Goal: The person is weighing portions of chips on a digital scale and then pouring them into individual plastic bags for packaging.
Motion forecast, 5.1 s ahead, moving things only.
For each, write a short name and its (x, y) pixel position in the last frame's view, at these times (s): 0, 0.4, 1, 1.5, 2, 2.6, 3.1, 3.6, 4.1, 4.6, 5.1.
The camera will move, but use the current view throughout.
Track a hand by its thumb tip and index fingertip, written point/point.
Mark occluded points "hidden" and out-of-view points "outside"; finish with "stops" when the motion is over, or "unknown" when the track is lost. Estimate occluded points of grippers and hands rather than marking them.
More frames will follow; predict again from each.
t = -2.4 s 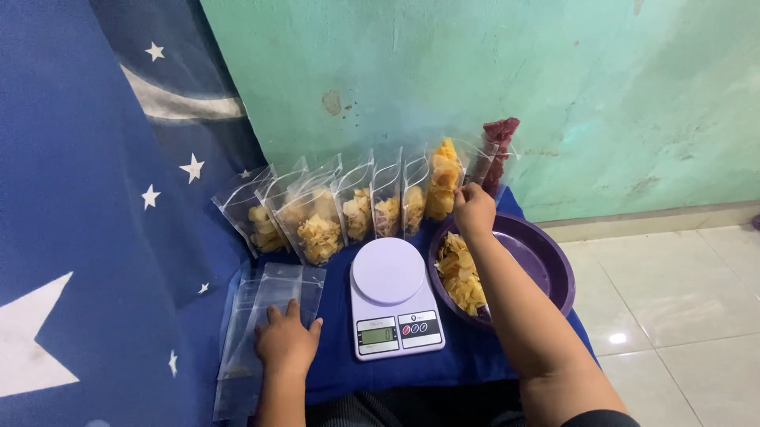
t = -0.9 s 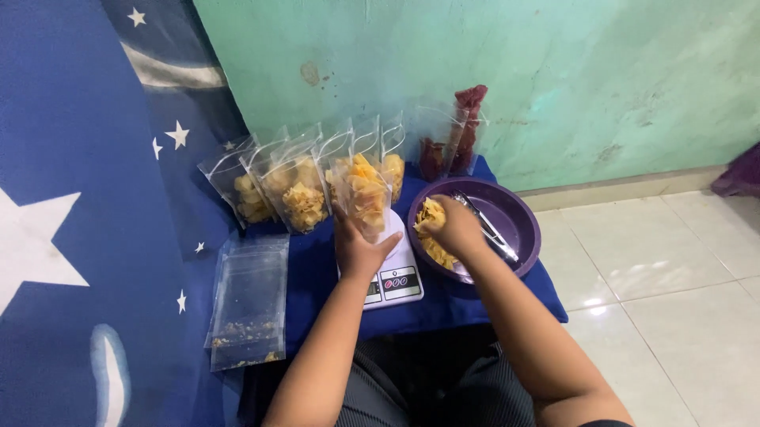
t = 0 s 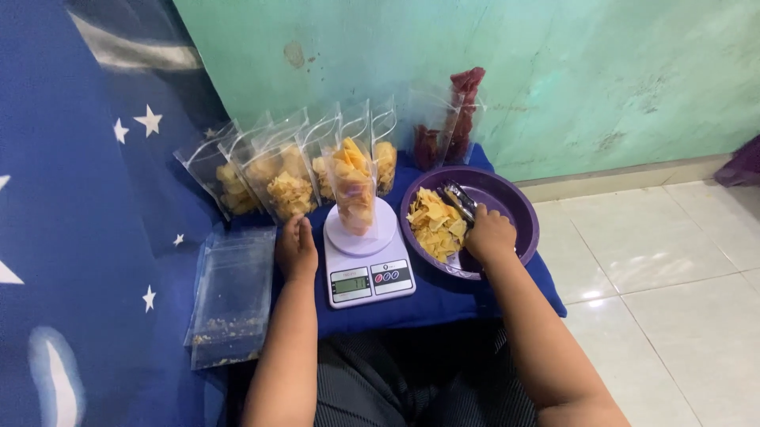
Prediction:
clear zip bag of yellow chips: (353, 186) (353, 186) (353, 186) (353, 186) (351, 181) (311, 214) (316, 213) (324, 214) (328, 218) (340, 214) (342, 220)
metal tongs: (464, 205) (464, 206) (465, 207) (465, 205) (465, 206) (464, 206) (471, 198) (471, 198) (481, 202) (451, 190) (433, 191)
left hand: (305, 219)/(304, 216) (306, 219)/(306, 222) (311, 223)/(307, 223) (332, 232)/(310, 216) (389, 212)/(331, 187) (324, 227)/(285, 210) (329, 232)/(292, 209) (331, 231)/(298, 208) (333, 233)/(302, 207) (330, 230)/(311, 201) (337, 235)/(316, 207)
right hand: (470, 226)/(484, 210) (471, 228)/(483, 211) (473, 226)/(485, 213) (471, 226)/(485, 212) (474, 226)/(485, 215) (469, 225)/(485, 216) (477, 212)/(481, 191) (482, 209)/(475, 193) (496, 211)/(487, 196) (461, 207)/(456, 180) (449, 197)/(434, 184)

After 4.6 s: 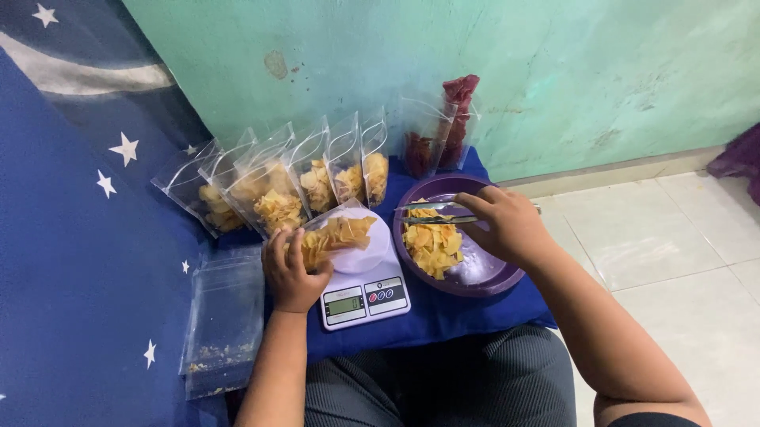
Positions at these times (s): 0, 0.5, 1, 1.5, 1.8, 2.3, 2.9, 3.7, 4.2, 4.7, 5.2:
metal tongs: (454, 212) (436, 215) (428, 220) (433, 219) (427, 222) (455, 209) (450, 219) (429, 228) (464, 205) (466, 207) (425, 233)
right hand: (464, 226)/(458, 198) (451, 216)/(434, 204) (439, 232)/(433, 209) (444, 239)/(440, 212) (439, 240)/(434, 213) (467, 225)/(468, 202) (457, 236)/(453, 208) (440, 244)/(439, 221) (480, 223)/(483, 203) (475, 223)/(481, 203) (439, 252)/(437, 225)

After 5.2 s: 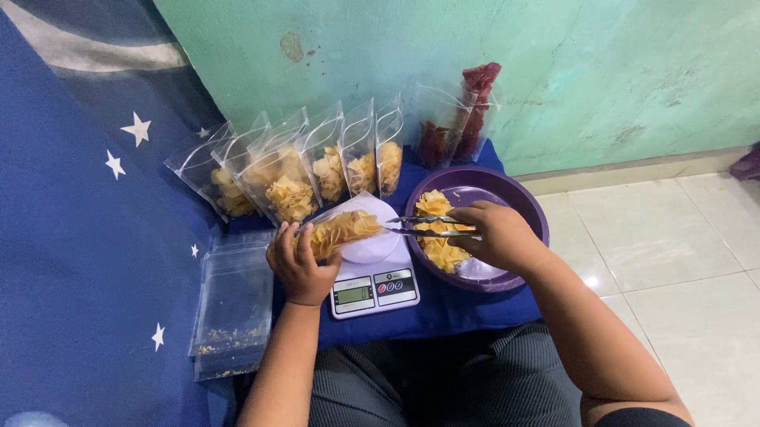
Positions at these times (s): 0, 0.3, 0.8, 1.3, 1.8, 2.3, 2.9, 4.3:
clear zip bag of yellow chips: (342, 231) (343, 230) (348, 232) (347, 229) (331, 221) (323, 226) (325, 226) (341, 232)
metal tongs: (439, 225) (444, 216) (425, 224) (437, 219) (416, 211) (450, 192) (482, 203) (441, 224)
left hand: (342, 239)/(310, 224) (340, 239)/(309, 224) (344, 243)/(317, 225) (339, 240)/(311, 223) (330, 241)/(297, 221) (326, 242)/(292, 222) (327, 242)/(294, 221) (339, 239)/(312, 224)
right hand: (453, 245)/(452, 218) (456, 238)/(456, 210) (435, 243)/(436, 217) (449, 238)/(450, 216) (423, 233)/(427, 208) (462, 214)/(469, 194) (489, 220)/(499, 203) (459, 243)/(455, 216)

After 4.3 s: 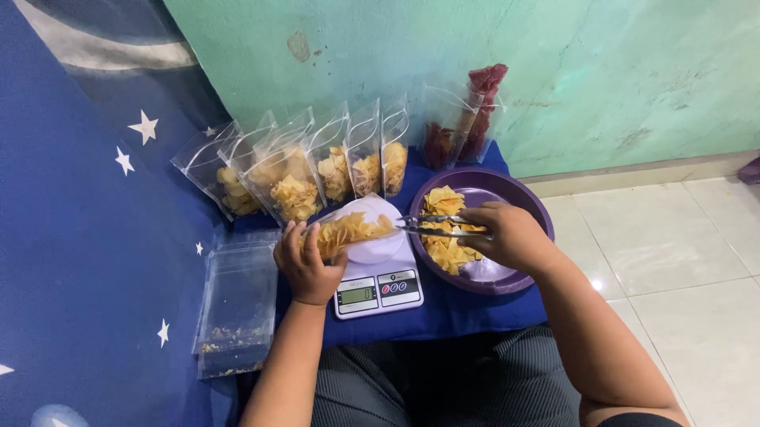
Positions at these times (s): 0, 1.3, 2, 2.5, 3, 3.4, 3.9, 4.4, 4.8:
metal tongs: (446, 225) (458, 220) (471, 220) (457, 224) (471, 217) (490, 206) (445, 231) (433, 235) (440, 229)
yellow chip: (385, 223) (396, 220) (410, 238) (409, 241) (420, 226) hidden hidden hidden hidden
right hand: (464, 245)/(461, 217) (475, 237)/(473, 216) (489, 226)/(479, 213) (475, 227)/(463, 220) (489, 218)/(479, 210) (516, 219)/(504, 197) (461, 248)/(457, 222) (448, 249)/(444, 226) (461, 246)/(456, 223)

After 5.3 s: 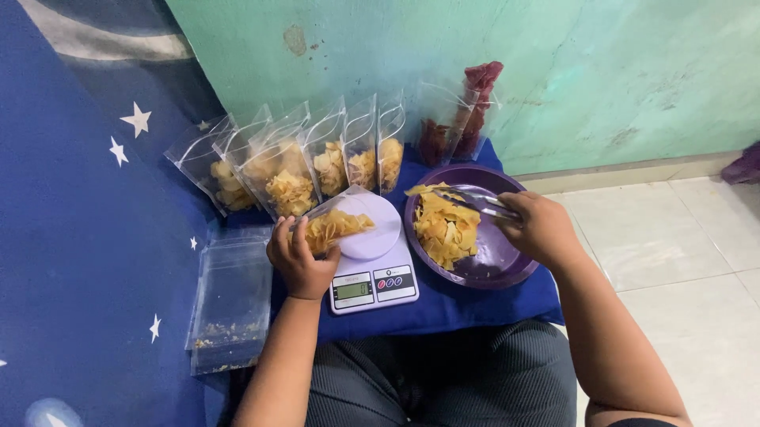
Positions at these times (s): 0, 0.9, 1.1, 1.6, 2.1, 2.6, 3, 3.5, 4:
clear zip bag of yellow chips: (336, 225) (334, 227) (334, 227) (337, 229) (344, 235) (347, 237) (342, 232) (339, 229) (346, 233)
metal tongs: (480, 203) (448, 195) (452, 196) (445, 212) (441, 235) (430, 237) (451, 225) (490, 213) (443, 230)
left hand: (334, 237)/(306, 218) (335, 236)/(304, 219) (335, 236)/(304, 219) (335, 238)/(307, 219) (338, 238)/(317, 221) (335, 240)/(322, 222) (332, 239)/(315, 219) (333, 239)/(312, 219) (336, 241)/(320, 221)
right hand: (499, 224)/(502, 200) (456, 206)/(455, 185) (467, 206)/(466, 188) (461, 230)/(459, 205) (462, 246)/(454, 222) (450, 247)/(440, 226) (473, 242)/(468, 218) (509, 232)/(507, 207) (462, 249)/(462, 224)

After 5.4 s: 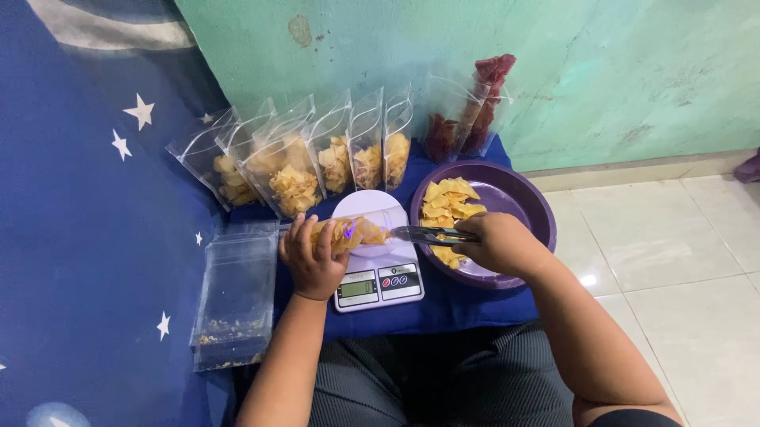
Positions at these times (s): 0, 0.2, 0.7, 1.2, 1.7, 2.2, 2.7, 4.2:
clear zip bag of yellow chips: (350, 234) (349, 231) (336, 223) (336, 221) (318, 227) (366, 196) stops
metal tongs: (441, 236) (445, 232) (496, 217) (491, 201) stops
left hand: (344, 237)/(335, 220) (344, 235)/(330, 219) (335, 232)/(312, 212) (337, 233)/(313, 213) (340, 234)/(284, 219) (403, 231)/(336, 181) (281, 206)/(291, 206) (306, 209)/(303, 211)
right hand: (458, 251)/(457, 231) (464, 249)/(463, 229) (513, 236)/(517, 216) (501, 218)/(512, 204) (490, 217)/(502, 201) stops

